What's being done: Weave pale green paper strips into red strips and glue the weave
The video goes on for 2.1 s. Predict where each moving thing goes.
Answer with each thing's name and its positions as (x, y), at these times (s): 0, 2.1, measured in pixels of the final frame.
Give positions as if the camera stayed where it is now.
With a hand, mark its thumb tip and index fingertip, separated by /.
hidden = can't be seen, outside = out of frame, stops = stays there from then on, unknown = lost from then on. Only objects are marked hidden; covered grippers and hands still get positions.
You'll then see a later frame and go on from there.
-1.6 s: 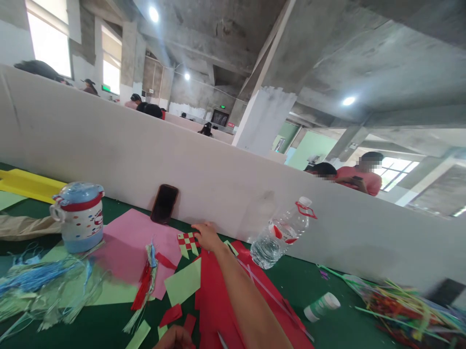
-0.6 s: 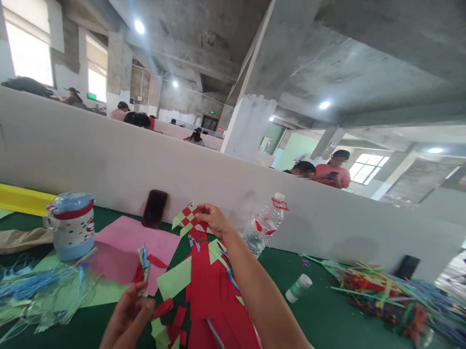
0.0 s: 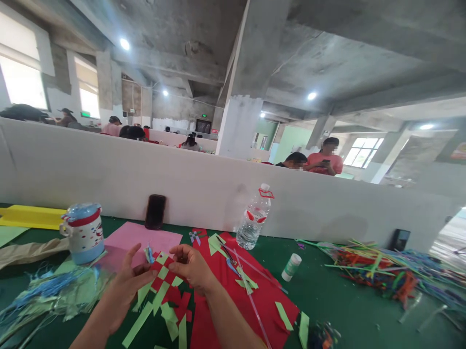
red and pale green woven paper piece: (165, 271) (155, 278)
left hand: (159, 263)/(141, 243) (150, 277)/(135, 267)
right hand: (166, 267)/(171, 253) (211, 225)/(212, 221)

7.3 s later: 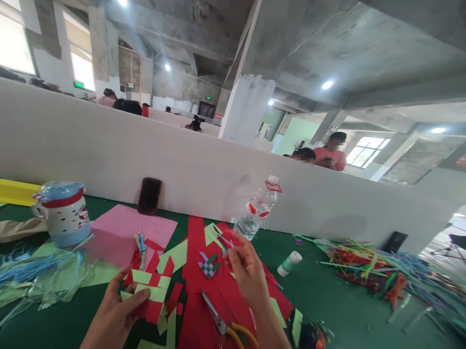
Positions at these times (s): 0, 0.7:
right hand: (232, 246)/(232, 233) (187, 288)/(172, 279)

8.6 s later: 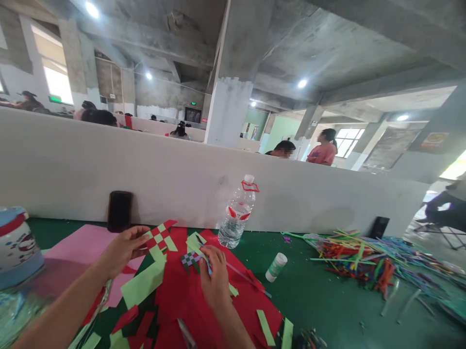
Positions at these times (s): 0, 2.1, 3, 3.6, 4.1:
red and pale green woven paper piece: (160, 239) (128, 313) (125, 314) stops
left hand: (152, 230)/(152, 231) (110, 313)/(111, 295) stops
right hand: (203, 258)/(201, 250) (134, 320)/(135, 321) (129, 325)/(128, 327) stops

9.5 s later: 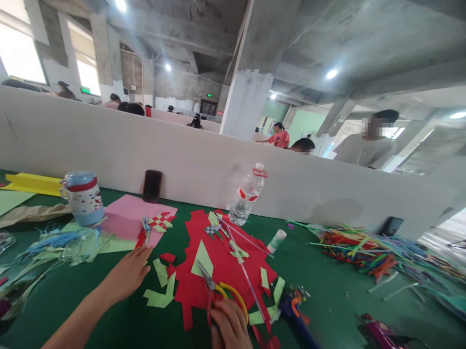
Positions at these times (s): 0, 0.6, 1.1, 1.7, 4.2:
bunch of red and green paper scraps: (162, 284) (145, 276) (146, 304) (157, 330) hidden
left hand: (151, 264)/(155, 247) (126, 283)/(145, 263) (124, 297)/(154, 280) (122, 293)/(144, 274) (191, 307)/(193, 317)

